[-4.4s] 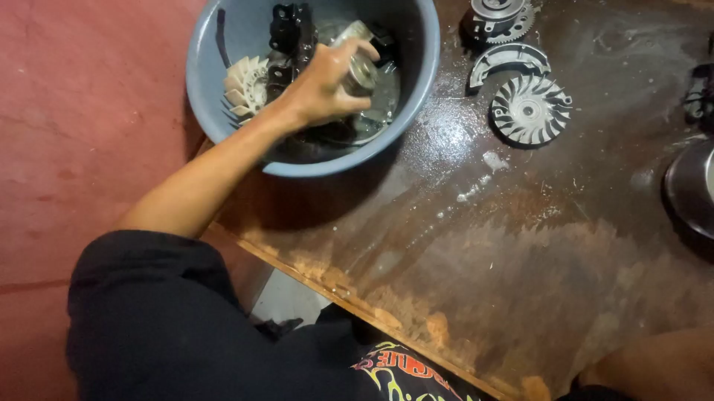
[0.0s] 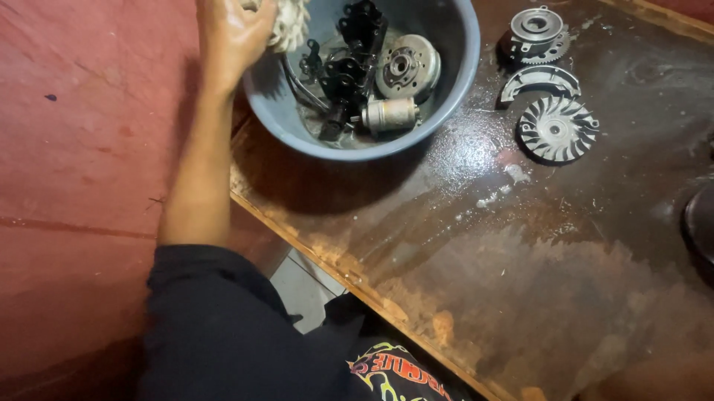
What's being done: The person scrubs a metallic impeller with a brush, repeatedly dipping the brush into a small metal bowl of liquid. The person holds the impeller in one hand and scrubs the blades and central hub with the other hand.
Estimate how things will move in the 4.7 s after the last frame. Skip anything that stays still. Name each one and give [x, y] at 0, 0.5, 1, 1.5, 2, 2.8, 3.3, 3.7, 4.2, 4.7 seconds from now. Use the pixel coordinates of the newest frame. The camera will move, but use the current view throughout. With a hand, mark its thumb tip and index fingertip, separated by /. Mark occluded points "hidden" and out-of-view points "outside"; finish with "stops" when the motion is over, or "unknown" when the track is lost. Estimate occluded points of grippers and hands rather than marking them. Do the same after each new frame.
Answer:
cream finned impeller: [284, 20] outside [637, 127] [681, 147] [619, 135] [604, 144] [608, 151] [605, 156] stops
left hand: [277, 3]/outside [317, 1]/outside [593, 109]/[593, 119] [637, 159]/[638, 94] [604, 132]/[602, 111] [593, 145]/[581, 112] [595, 150]/[587, 115] [596, 154]/[593, 121] [594, 153]/[596, 134] [596, 159]/[599, 132]

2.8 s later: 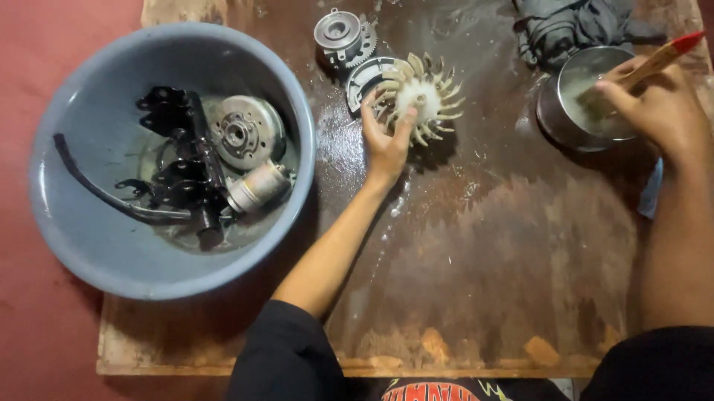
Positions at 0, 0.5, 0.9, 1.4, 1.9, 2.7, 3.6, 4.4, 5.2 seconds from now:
cream finned impeller: [419, 99] [425, 103] [427, 107] [434, 107] [430, 106] [431, 104] [428, 101] [435, 97] [449, 121]
wooden paintbrush with red tip: [638, 74] [680, 41] [502, 54] [537, 41] [547, 32] [505, 27] [637, 30] [673, 72] [671, 85]
left hand: [412, 106]/[387, 83] [417, 108]/[393, 83] [420, 110]/[401, 85] [418, 109]/[409, 94] [422, 114]/[409, 91] [421, 114]/[411, 99] [416, 102]/[409, 96] [431, 112]/[418, 87] [438, 121]/[435, 113]
right hand: [599, 87]/[614, 81] [661, 36]/[672, 23] [458, 76]/[464, 62] [489, 49]/[496, 43] [500, 33]/[508, 33] [474, 29]/[480, 30] [629, 34]/[643, 37] [648, 73]/[657, 63] [646, 76]/[656, 65]

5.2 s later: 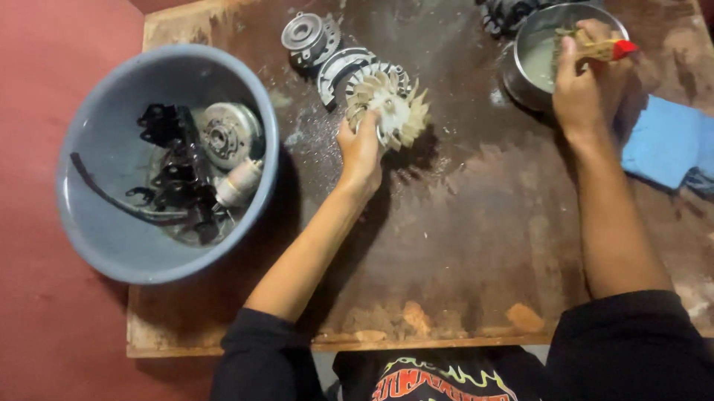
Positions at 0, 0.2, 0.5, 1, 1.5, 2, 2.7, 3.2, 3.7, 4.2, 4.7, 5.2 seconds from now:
cream finned impeller: [388, 110] [421, 75] [426, 56] [370, 101] [364, 106] [379, 111] [368, 118] [375, 125] [381, 137] [365, 135] [374, 130] [366, 111]
wooden paintbrush with red tip: [595, 50] [599, 47] [596, 43] [617, 15] [408, 119] [403, 120] [427, 99] [472, 71] [440, 101] [380, 114] [402, 109] [400, 107]
left hand: [376, 112]/[376, 104] [409, 76]/[412, 74] [411, 55]/[411, 53] [367, 113]/[352, 93] [353, 112]/[366, 116] [345, 110]/[363, 122] [339, 115]/[362, 116] [347, 116]/[367, 124] [347, 119]/[374, 129] [346, 118]/[374, 124] [342, 116]/[366, 112] [353, 117]/[360, 118]
right hand: [570, 44]/[578, 32] [579, 48]/[586, 32] [578, 48]/[586, 33] [588, 26]/[592, 28] [373, 119]/[375, 107] [364, 143]/[366, 136] [383, 100]/[391, 97] [399, 82]/[411, 80] [380, 81]/[387, 75] [356, 110]/[363, 106] [378, 116]/[385, 111] [379, 108]/[381, 107]

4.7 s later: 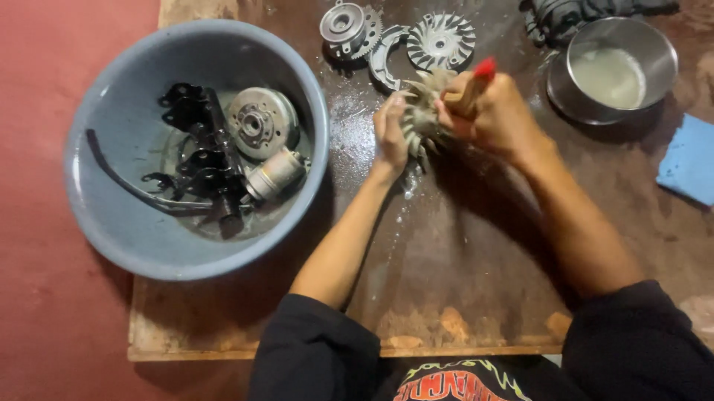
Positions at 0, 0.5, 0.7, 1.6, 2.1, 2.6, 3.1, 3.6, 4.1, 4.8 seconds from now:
cream finned impeller: [425, 115] [419, 95] [429, 98] [429, 107] [422, 96] [417, 110] [416, 95] [419, 107] [417, 99] [421, 100]
wooden paintbrush with red tip: [469, 94] [470, 90] [508, 68] [569, 55] [439, 118] [461, 123] [454, 129] [487, 97] [504, 102] [527, 79]
left hand: [396, 98]/[417, 97] [406, 99]/[411, 102] [408, 97]/[412, 101] [420, 110]/[416, 102] [398, 96]/[412, 102] [388, 92]/[415, 87] [396, 98]/[404, 91] [397, 95]/[405, 92] [397, 94]/[400, 84] [399, 93]/[401, 81]
right hand: [441, 99]/[448, 95] [448, 90]/[448, 89] [462, 70]/[458, 70] [498, 44]/[502, 40] [427, 102]/[426, 94] [422, 126]/[416, 102] [419, 124]/[417, 91] [453, 93]/[450, 70] [448, 94]/[448, 85] [478, 73]/[481, 70]

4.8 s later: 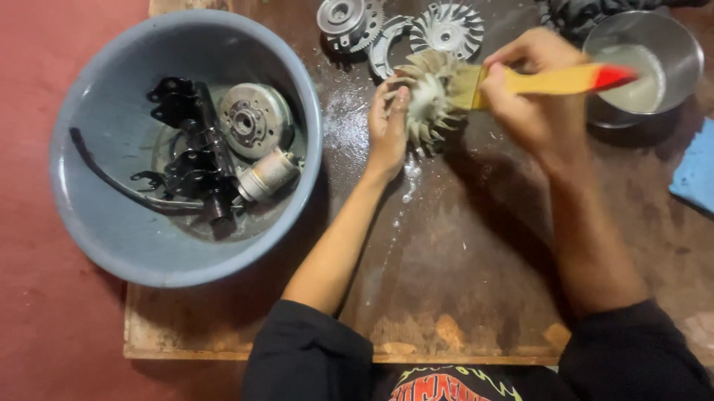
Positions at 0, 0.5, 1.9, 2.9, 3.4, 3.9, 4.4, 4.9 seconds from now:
wooden paintbrush with red tip: [538, 82] [520, 85] [493, 117] [573, 70] [509, 92] [581, 55] [538, 57] [604, 28]
left hand: [404, 91]/[406, 78] [410, 91]/[414, 81] [391, 85]/[424, 87] [416, 106]/[402, 88] [414, 98]/[412, 90] [414, 100]/[411, 94] [391, 99]/[396, 81] [417, 134]/[412, 69]
right hand: [486, 74]/[489, 71] [463, 90]/[469, 83] [443, 100]/[447, 87] [500, 68]/[507, 59] [460, 97]/[465, 88] [504, 56]/[512, 50] [516, 48]/[492, 56] [592, 21]/[577, 12]

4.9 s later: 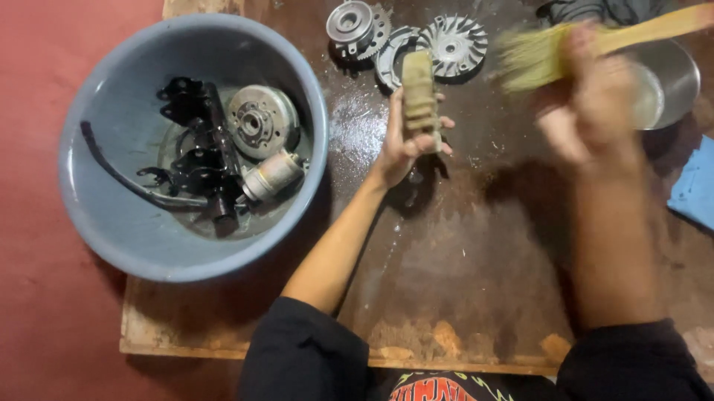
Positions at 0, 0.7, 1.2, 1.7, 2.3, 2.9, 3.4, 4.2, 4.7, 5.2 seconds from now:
cream finned impeller: [419, 100] [425, 100] [421, 95] [433, 102] [423, 85] [426, 97] [426, 99] [432, 106] [419, 92] [420, 98]
wooden paintbrush with red tip: [602, 41] outside outside [664, 23] [474, 128] [445, 173] [453, 149] [511, 69] [445, 144] [491, 76]
left hand: [422, 139]/[417, 76] [374, 105]/[457, 91] [368, 81]/[454, 79] [385, 84]/[459, 78] [388, 86]/[442, 76] [387, 85]/[439, 80] [384, 89]/[439, 87] [392, 87]/[443, 83] [368, 81]/[425, 72] [376, 106]/[431, 103]
right hand: [591, 34]/[577, 26] [675, 65]/[696, 66] outside [568, 41]/[595, 13] [430, 114]/[430, 98] [408, 143]/[400, 134] [432, 112]/[428, 109] [456, 73]/[457, 67] [412, 149]/[409, 135] [449, 94]/[452, 86]

